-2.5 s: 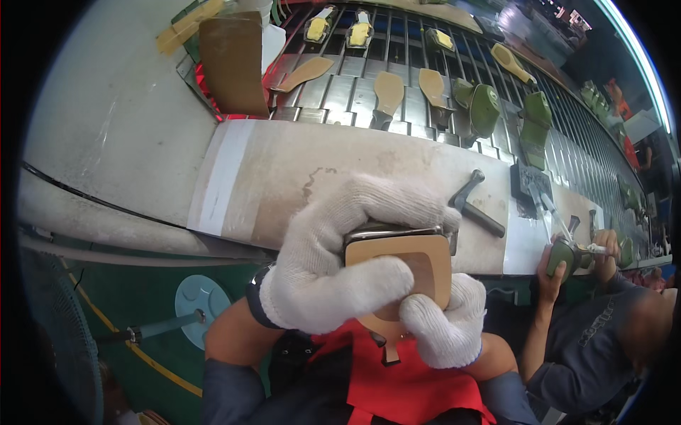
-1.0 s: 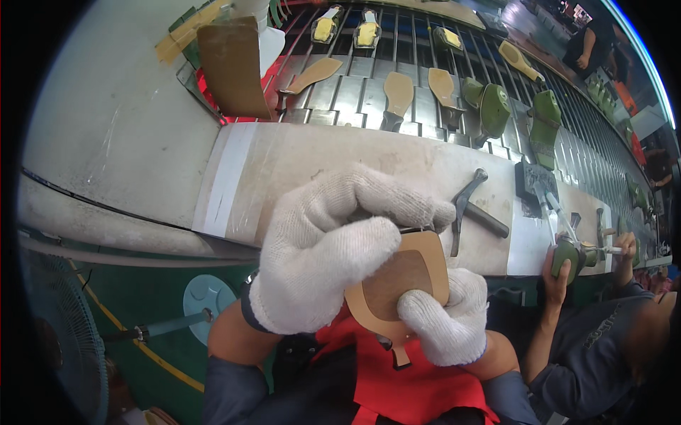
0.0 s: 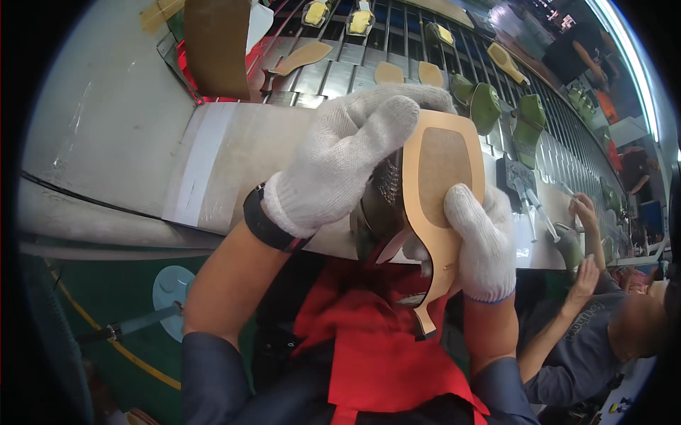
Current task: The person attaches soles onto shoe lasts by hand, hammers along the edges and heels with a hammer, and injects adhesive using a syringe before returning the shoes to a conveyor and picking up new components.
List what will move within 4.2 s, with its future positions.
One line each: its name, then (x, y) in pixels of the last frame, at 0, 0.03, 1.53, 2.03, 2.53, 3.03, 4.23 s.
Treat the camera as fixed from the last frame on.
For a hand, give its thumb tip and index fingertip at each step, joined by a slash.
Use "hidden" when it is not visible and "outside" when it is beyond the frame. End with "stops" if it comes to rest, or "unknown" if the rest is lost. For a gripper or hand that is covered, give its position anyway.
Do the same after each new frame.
green shoe last with rhinestone-strap upper: (383, 202) (383, 202) (316, 239) (288, 225) (298, 227) (310, 230) (284, 195)
tan heeled sole: (438, 207) (438, 207) (305, 293) (247, 254) (284, 268) (337, 212) (288, 249)
left hand: (407, 95)/(443, 103) (409, 96)/(443, 101) (278, 225)/(261, 208) (258, 223)/(218, 185) (233, 189)/(231, 158) (267, 176)/(278, 160) (259, 142)/(305, 162)
right hand: (449, 186)/(417, 179) (449, 187)/(418, 177) (298, 322)/(300, 286) (297, 291)/(318, 278) (311, 290)/(341, 235) (422, 236)/(415, 211) (316, 241)/(287, 199)

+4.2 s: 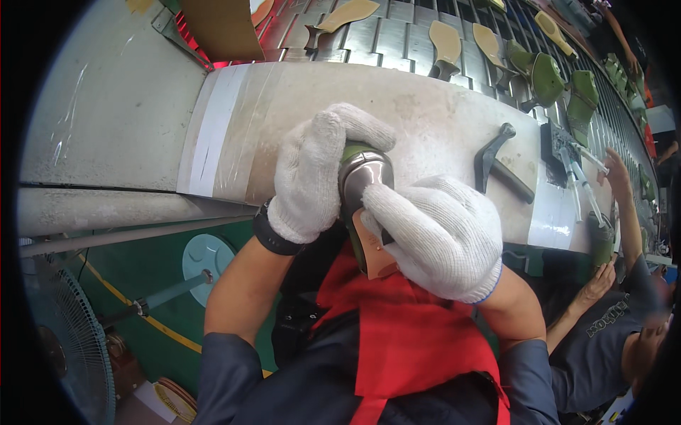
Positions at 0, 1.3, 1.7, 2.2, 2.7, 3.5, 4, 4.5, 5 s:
green shoe last with rhinestone-strap upper: (362, 175) (384, 188) (392, 190) (399, 191) (362, 160) (394, 151) (395, 156) (411, 148) (431, 145)
tan heeled sole: (370, 239) (414, 192) (424, 193) (431, 187) (399, 175) (401, 193) (396, 224) (437, 168) (445, 158)
black cobbler's hammer: (495, 163) (495, 163) (495, 163) (495, 163) (495, 163) (495, 163) (495, 163) (495, 163) (504, 196)
left hand: (329, 111)/(380, 134) (405, 75)/(420, 92) (414, 70)/(425, 89) (414, 73)/(418, 95) (361, 190)/(313, 132) (384, 225)/(372, 141) (382, 185)/(380, 119) (387, 182)/(382, 119) (420, 173)/(446, 95)
right hand: (396, 226)/(372, 184) (397, 125)/(412, 108) (397, 128)/(406, 111) (417, 150)/(425, 101) (407, 196)/(410, 138) (411, 189)/(409, 145) (416, 189)/(421, 164) (476, 153)/(493, 120) (480, 179)/(486, 153)

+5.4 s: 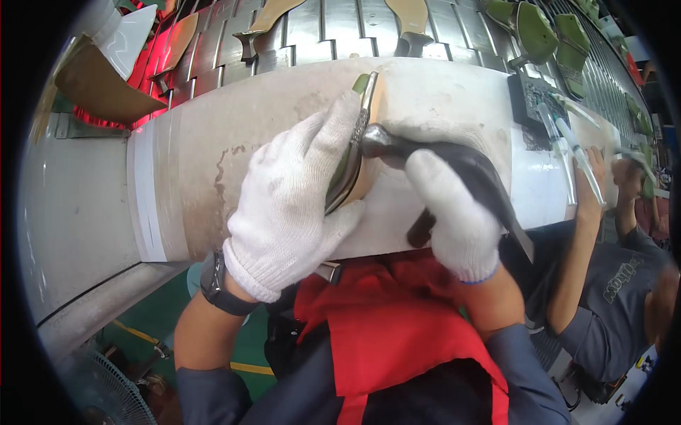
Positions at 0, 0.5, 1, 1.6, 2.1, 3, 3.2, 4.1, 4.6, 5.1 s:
green shoe last with rhinestone-strap upper: (347, 159) (361, 150) (359, 154) (348, 157) (343, 156) (327, 160) (328, 162) (353, 147) (327, 124) (332, 224)
tan heeled sole: (365, 175) (375, 139) (374, 115) (369, 171) (368, 158) (346, 198) (347, 199) (380, 118) (354, 124) (367, 223)
black cobbler's hammer: (458, 170) (459, 99) (441, 185) (426, 214) (395, 251) (406, 258) (384, 278) (456, 200) (466, 88) (557, 415)
left hand: (341, 200)/(352, 90) (346, 199)/(351, 95) (341, 194)/(342, 97) (348, 191)/(331, 95) (335, 184)/(328, 102) (315, 163)/(316, 120) (318, 164)/(317, 120) (379, 171)/(356, 102) (361, 152)/(325, 71) (389, 247)/(391, 103)
right hand: (414, 151)/(392, 131) (420, 114)/(399, 85) (405, 200)/(389, 148) (400, 212)/(408, 173) (372, 229)/(368, 195) (377, 240)/(374, 209) (356, 255)/(348, 225) (413, 177)/(405, 142) (423, 73)/(412, 64) (468, 336)/(484, 258)

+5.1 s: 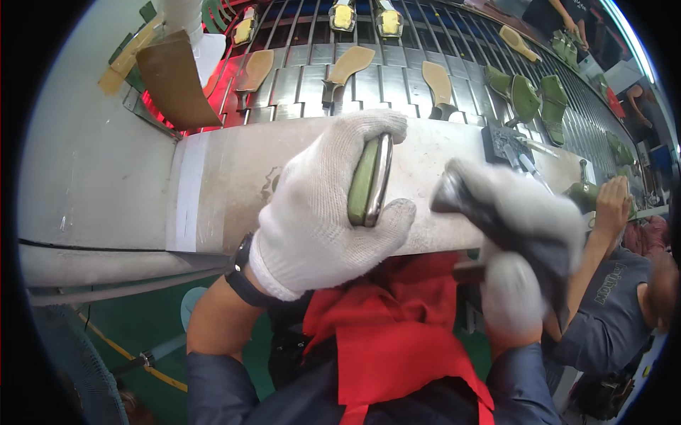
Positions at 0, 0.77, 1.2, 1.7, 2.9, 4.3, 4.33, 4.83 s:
green shoe last with rhinestone-strap upper: (368, 181) (311, 209) (310, 208) (308, 210) (314, 207) (314, 211) (315, 210) (322, 208)
tan heeled sole: (385, 181) (341, 231) (344, 226) (337, 214) (342, 207) (346, 210) (348, 209) (354, 231)
black cobbler's hammer: (511, 239) (421, 251) (418, 228) (413, 231) (414, 249) (375, 147) (376, 138) (410, 168)
left hand: (395, 202)/(397, 125) (364, 264)/(326, 221) (359, 248)/(326, 211) (346, 240)/(334, 217) (340, 242)/(334, 221) (353, 241)/(344, 227) (352, 239)/(344, 226) (337, 228)/(350, 179)
right hand: (443, 229)/(440, 182) (383, 258)/(373, 244) (384, 231)/(375, 218) (374, 245)/(358, 229) (374, 258)/(372, 225) (342, 164)/(334, 159) (337, 160)/(331, 154) (365, 167)/(360, 180)

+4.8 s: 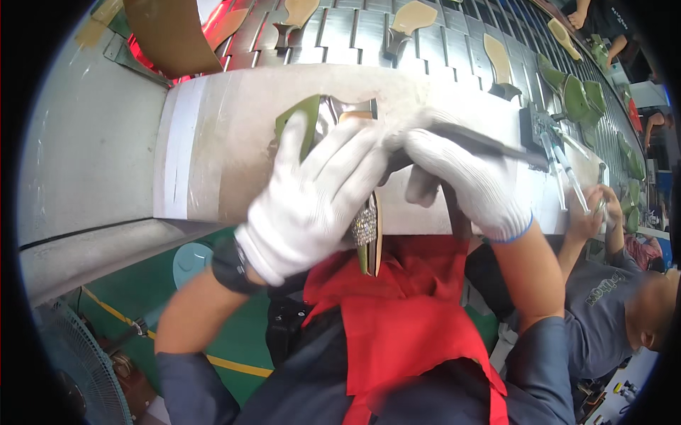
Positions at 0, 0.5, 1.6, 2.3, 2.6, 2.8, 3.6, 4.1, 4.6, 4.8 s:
green shoe last with rhinestone-strap upper: (335, 170) (352, 177) (310, 162) (398, 13) stops
tan heeled sole: (378, 207) (396, 221) (337, 158) hidden hidden hidden hidden hidden hidden hidden
black cobbler's hammer: (458, 143) (481, 180) (495, 154) stops
tan heeled sole: (498, 64) (498, 64) (498, 64) (498, 64) (520, 72) (521, 68) outside outside (444, 142) (384, 165)
green shoe last with yellow-padded bottom: hidden hidden outside outside outside outside outside outside (404, 178) (247, 171)
left hand: (354, 197)/(384, 145) (367, 219)/(401, 163) (347, 157)/(312, 97) (427, 103)/(424, 84) (429, 116)/(428, 95) (423, 118)/(425, 95) (409, 125)/(413, 94) (416, 124)/(419, 97) (398, 160)/(423, 138) (304, 179)/(291, 141)
right hand: (409, 135)/(393, 147) (437, 183)/(411, 181) (488, 188)/(508, 137) (409, 0)/(411, 21) (518, 86)/(526, 83) (525, 76)/(529, 79) (503, 3)/(517, 17) outside (475, 161)/(424, 185) (380, 153)/(348, 173)

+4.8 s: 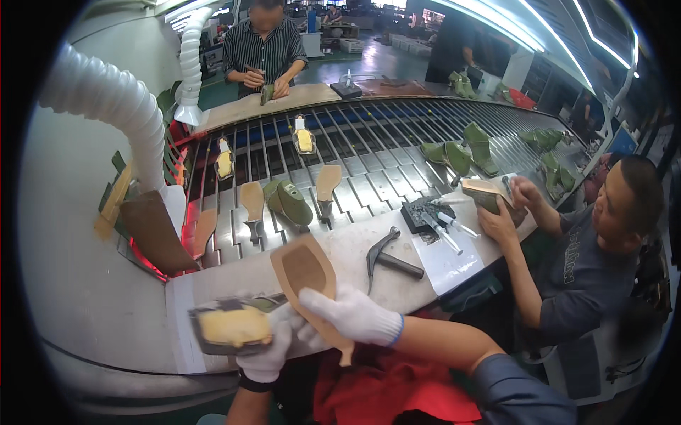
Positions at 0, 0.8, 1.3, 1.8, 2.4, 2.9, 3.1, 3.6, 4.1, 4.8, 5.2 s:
tan heeled sole: (312, 295) (314, 260) (307, 281) (365, 329) (379, 310) (368, 322) (336, 340) (327, 347) (327, 348) (328, 337) (328, 336)
green shoe last with yellow-padded bottom: (243, 324) (235, 323) (234, 324) (238, 322) (284, 301) (286, 304) (292, 307) (295, 321) (295, 326) (285, 314) (285, 311)
left hand: (278, 323)/(263, 302) (230, 330)/(220, 303) (229, 332)/(222, 306) (229, 322)/(226, 292) (260, 264)/(257, 225) (257, 269)/(259, 234) (287, 302)/(282, 257) (348, 370)/(308, 281) (345, 364)/(317, 290) (270, 326)/(314, 272) (268, 323)/(317, 282)
right hand: (300, 289)/(295, 307) (302, 282)/(310, 295) (332, 305)/(333, 276) (404, 344)/(390, 333) (378, 310)/(362, 317) (374, 324)/(350, 329) (336, 346)/(318, 352) (334, 358)/(328, 367) (335, 362)/(326, 368) (344, 346)/(329, 350) (342, 346)/(328, 352)

